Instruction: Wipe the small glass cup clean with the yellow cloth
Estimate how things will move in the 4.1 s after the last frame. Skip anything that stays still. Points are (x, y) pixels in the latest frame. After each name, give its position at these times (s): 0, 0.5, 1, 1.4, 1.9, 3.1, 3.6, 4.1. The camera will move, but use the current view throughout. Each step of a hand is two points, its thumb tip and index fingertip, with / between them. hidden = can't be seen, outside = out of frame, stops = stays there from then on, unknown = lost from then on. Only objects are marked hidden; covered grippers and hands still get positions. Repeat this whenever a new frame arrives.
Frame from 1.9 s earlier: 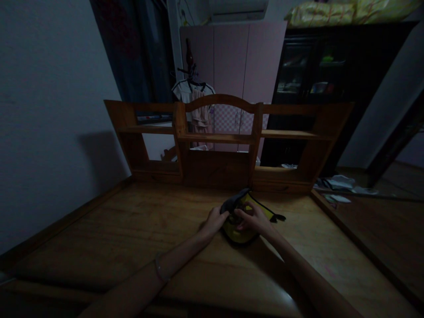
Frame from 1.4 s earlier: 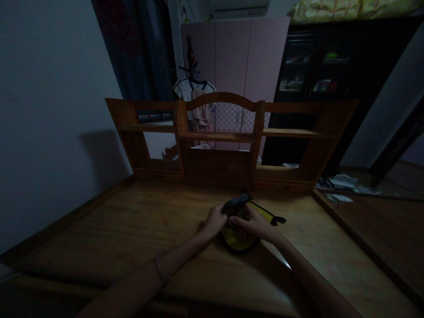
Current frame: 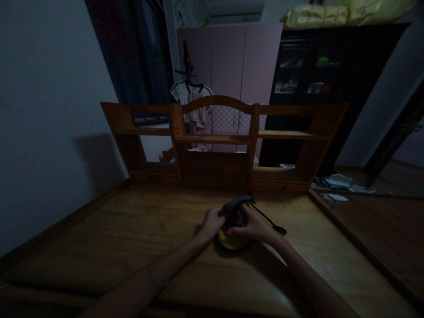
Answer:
small glass cup: (238, 217) (238, 213) (241, 207) (241, 208) (239, 211) stops
yellow cloth with dark trim: (241, 227) (245, 229) (244, 228) (243, 229) (244, 230) (245, 232) (245, 232) (251, 234)
left hand: (232, 213)/(230, 218) (224, 199)/(233, 208) (228, 202)/(233, 208) (229, 204)/(229, 198) (230, 207)/(230, 203) (232, 208)/(236, 208) (231, 208)/(232, 204) (232, 207)/(237, 203)
right hand: (231, 231)/(232, 208) (231, 223)/(235, 202) (233, 215)/(240, 196) (233, 215)/(240, 196) (231, 220)/(236, 198) (233, 222)/(238, 198) (234, 221)/(238, 197) (233, 218)/(238, 200)

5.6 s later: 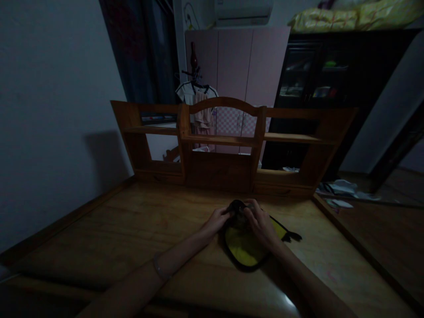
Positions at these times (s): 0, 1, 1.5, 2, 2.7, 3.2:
right hand: (246, 211)/(245, 204) (258, 212)/(255, 201) (238, 227)/(239, 199) (238, 227)/(240, 199) (237, 226)/(239, 199) (239, 220)/(243, 196)

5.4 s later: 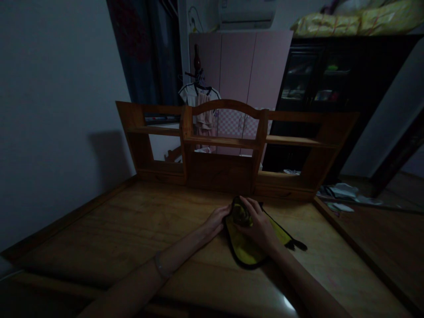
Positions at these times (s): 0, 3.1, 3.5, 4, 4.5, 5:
right hand: (240, 223)/(241, 198) (235, 230)/(235, 201) (236, 233)/(235, 203) (238, 229)/(242, 203) stops

